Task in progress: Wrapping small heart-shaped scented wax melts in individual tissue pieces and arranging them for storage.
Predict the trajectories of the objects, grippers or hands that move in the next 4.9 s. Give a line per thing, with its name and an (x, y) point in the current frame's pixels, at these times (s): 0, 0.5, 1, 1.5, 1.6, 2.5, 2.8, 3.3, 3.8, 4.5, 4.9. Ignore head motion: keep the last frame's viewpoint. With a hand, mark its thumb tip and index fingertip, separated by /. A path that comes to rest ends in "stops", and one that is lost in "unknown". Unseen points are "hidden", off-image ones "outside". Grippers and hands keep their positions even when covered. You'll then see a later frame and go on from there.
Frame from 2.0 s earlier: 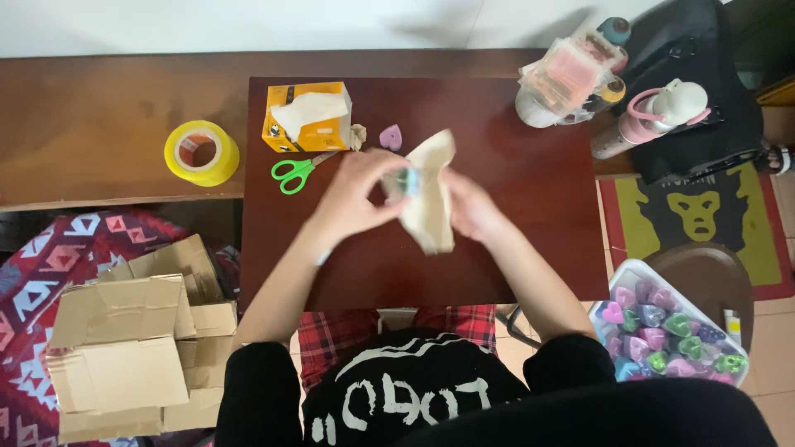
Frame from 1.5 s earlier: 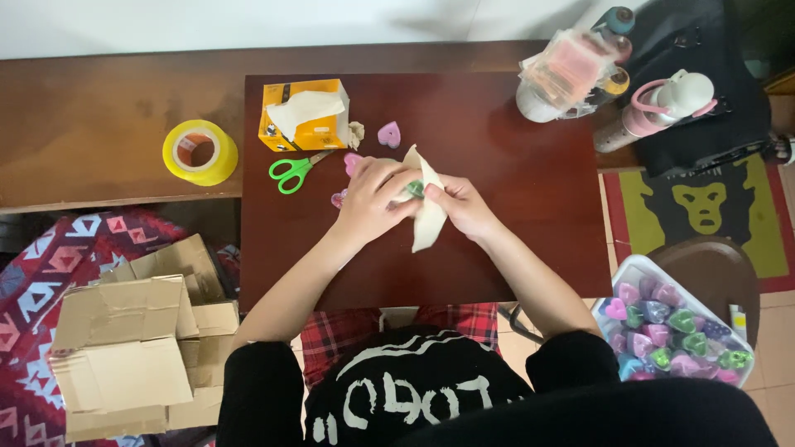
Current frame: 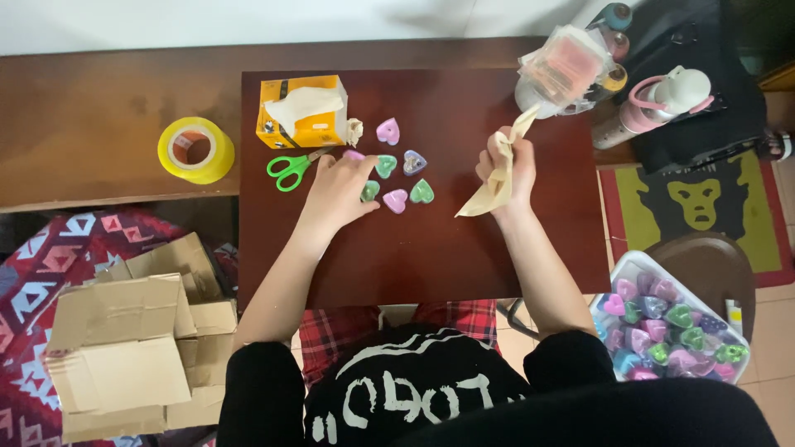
beige tissue sheet: (499, 171) (491, 187) (442, 192) (438, 213) (448, 202) (433, 215) (439, 215) (429, 216) (429, 206) (424, 213) (423, 203)
green heart wax melt: (369, 190) (357, 179) stops
purple heart wax melt with blue base: hidden (345, 196) (418, 191) (419, 197) (419, 207) (419, 194) (417, 189) (412, 186) (431, 175) (416, 192) (410, 192)
left hand: (375, 207)/(376, 162) (349, 210)/(335, 173) (421, 213)/(407, 171) (426, 213)/(408, 179) (425, 223)/(406, 187) (428, 215)/(412, 179) (424, 207)/(409, 174) (419, 205)/(392, 158) (415, 199)/(415, 170) (425, 211)/(406, 158) (419, 209)/(414, 166)
right hand: (511, 137)/(509, 149) (503, 158)/(515, 168) (446, 163)/(423, 150) (426, 183)/(429, 172) (442, 167)/(446, 165) (454, 166)/(438, 161) (441, 180)/(421, 166) (429, 194)/(423, 176) (434, 191)/(450, 177) (435, 184)/(437, 182) (430, 183)/(429, 183)

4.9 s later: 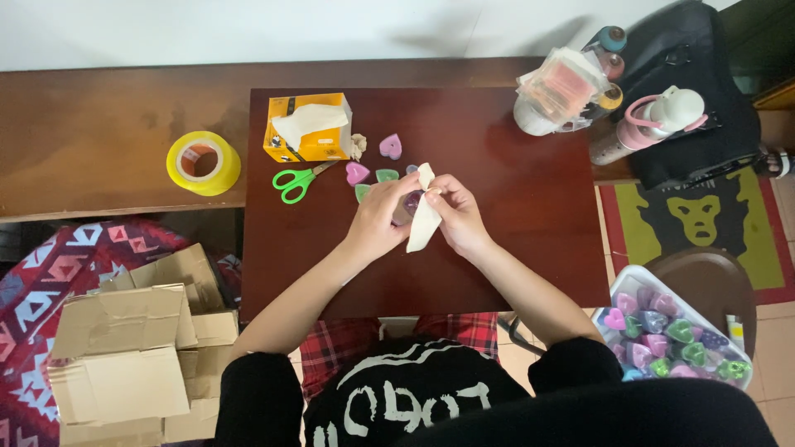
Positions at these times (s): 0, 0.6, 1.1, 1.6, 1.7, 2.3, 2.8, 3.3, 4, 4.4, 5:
beige tissue sheet: (424, 214) (473, 171) (458, 164) (414, 229) (412, 229) (468, 158) (450, 165) (417, 216) (422, 218) (419, 209) (590, 158)
purple heart wax melt with blue base: (411, 202) (348, 216) (338, 197) stops
light pink heart wax melt: (395, 213) (395, 213) (390, 203) (397, 192) (400, 192) (376, 212) (379, 198) stops
green heart wax melt: hidden (415, 197) (415, 197) (415, 197) (415, 197) (415, 197) (421, 198) (405, 181) (404, 191) (362, 196) (298, 205)
left hand: (420, 219)/(415, 177) (362, 228)/(349, 184) (398, 221)/(384, 188) (411, 209)/(402, 179) (414, 209)/(402, 182) (382, 232)/(376, 207) (422, 208)/(419, 179) (410, 197)/(402, 163) (416, 204)/(391, 167) (404, 211)/(419, 182) (304, 216)/(286, 170)
right hand: (431, 194)/(430, 194) (498, 141)/(488, 141) (476, 134)/(463, 128) (421, 179)/(392, 186) (422, 179)/(396, 188) (496, 129)/(476, 123) (481, 140)/(459, 132) (424, 177)/(407, 165) (422, 185)/(405, 174) (417, 186)/(414, 182) (572, 176)/(579, 169)

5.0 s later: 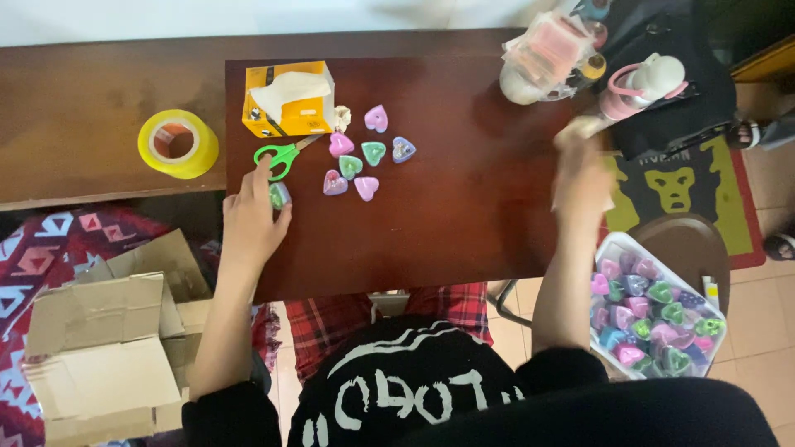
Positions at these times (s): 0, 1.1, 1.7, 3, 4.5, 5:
beige tissue sheet: (581, 137) (460, 163) (447, 141) (493, 167) (420, 225) (411, 240)
green heart wax melt: (278, 195) (314, 174) stops
blue heart wax melt: (402, 149) (402, 149) (396, 135) (382, 120) stops
lilac heart wax melt: (376, 118) (376, 118) (373, 118) (369, 98) stops
left hand: (287, 205)/(264, 156) (388, 205)/(366, 157) (391, 158)/(397, 138) (333, 212)/(340, 198) (412, 229)/(402, 219) (410, 239)/(402, 235)
right hand: (564, 155)/(570, 148) (467, 185)/(442, 161) (432, 168)/(416, 145) (464, 191)/(470, 169) (426, 220)/(426, 210) (421, 235)/(421, 229)

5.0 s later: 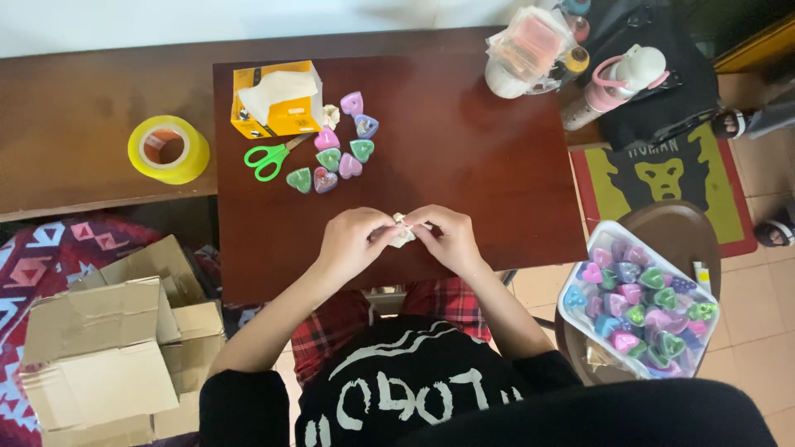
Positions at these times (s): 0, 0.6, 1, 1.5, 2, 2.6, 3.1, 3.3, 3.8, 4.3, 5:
beige tissue sheet: (401, 231) (444, 224) (634, 270) (680, 319) (675, 273) (415, 140) (422, 156) stops
left hand: (400, 230)/(392, 226) (434, 244)/(439, 223) (548, 246)/(562, 232) (601, 277)/(618, 245) (610, 260)/(621, 235) (424, 155)/(396, 120) (419, 171)/(400, 130) (419, 161)/(396, 122) (423, 177)/(418, 138) (414, 164)/(406, 135) (422, 166)/(412, 130)
right hand: (411, 225)/(410, 219) (455, 222)/(447, 204) (645, 279)/(642, 269) (686, 325)/(695, 311) (680, 277)/(696, 263) (431, 139)/(413, 132) (426, 157)/(411, 147) (424, 155)/(412, 148) (429, 153)/(415, 141) (430, 151)/(418, 134) (428, 155)/(418, 145)

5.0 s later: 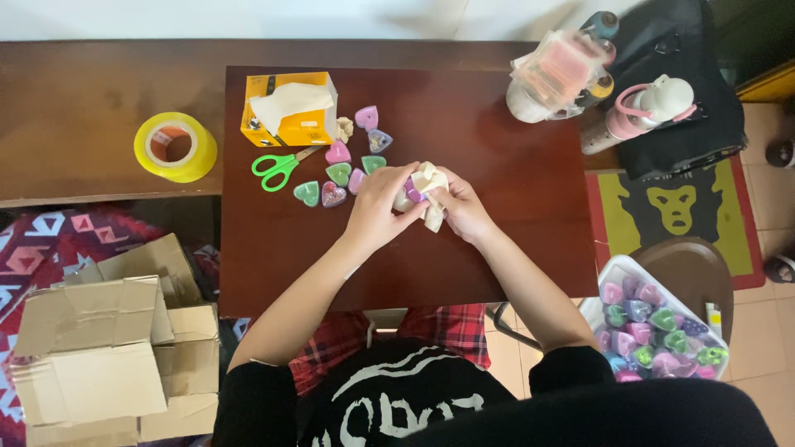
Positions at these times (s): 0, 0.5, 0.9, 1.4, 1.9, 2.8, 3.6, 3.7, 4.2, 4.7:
beige tissue sheet: (430, 192) (429, 190) (434, 179) (456, 172) (428, 243) (414, 214) (435, 217) (395, 226) (396, 263) (387, 286)
green heart wax melt: (307, 192) (307, 192) (307, 191) (309, 190) (326, 202) stops
magenta heart wax melt with blue base: (414, 190) (392, 181) (311, 166) (324, 174) stops
left hand: (425, 202)/(417, 166) (403, 197)/(401, 158) (330, 167)/(303, 152) (319, 203)/(298, 171) (355, 240)/(343, 207) (351, 230)/(351, 200) (343, 229)/(350, 203) (341, 228)/(351, 204) stops
right hand: (432, 188)/(422, 177) (432, 186)/(427, 168) (433, 168)/(427, 160) (462, 170)/(457, 161) (429, 267)/(439, 236) (420, 239)/(404, 214) (449, 237)/(440, 204) (398, 245)/(404, 207) (408, 263)/(394, 256) (400, 295)/(371, 290)

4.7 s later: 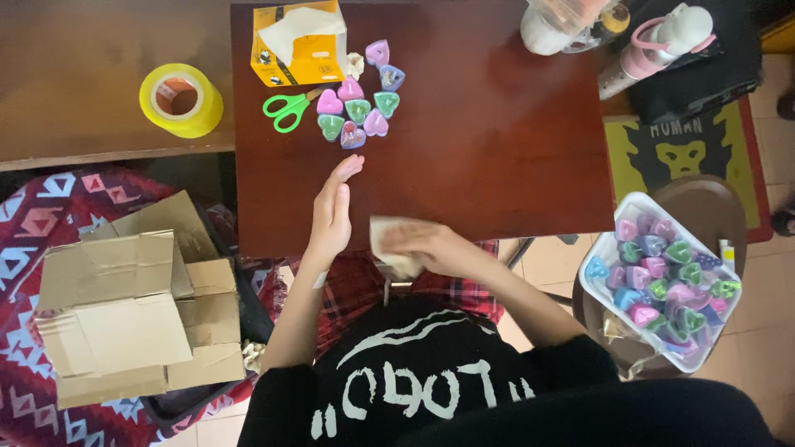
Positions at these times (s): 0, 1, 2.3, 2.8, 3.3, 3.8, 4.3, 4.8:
beige tissue sheet: (397, 245) (432, 175) (406, 150) (384, 197) (397, 161) (416, 133) (440, 185) (576, 226)
left hand: (344, 182)/(355, 160) (415, 190)/(412, 156) (374, 170)/(427, 171) (319, 157)/(408, 121) (338, 149)/(405, 120) (456, 218)/(448, 146) (435, 184)/(435, 177) (518, 255)/(519, 242)
right hand: (411, 254)/(381, 249) (431, 179)/(426, 158) (430, 161)/(435, 152) (389, 217)/(392, 214) (408, 184)/(404, 160) (438, 176)/(428, 145) (446, 185)/(438, 165) (588, 237)/(600, 236)

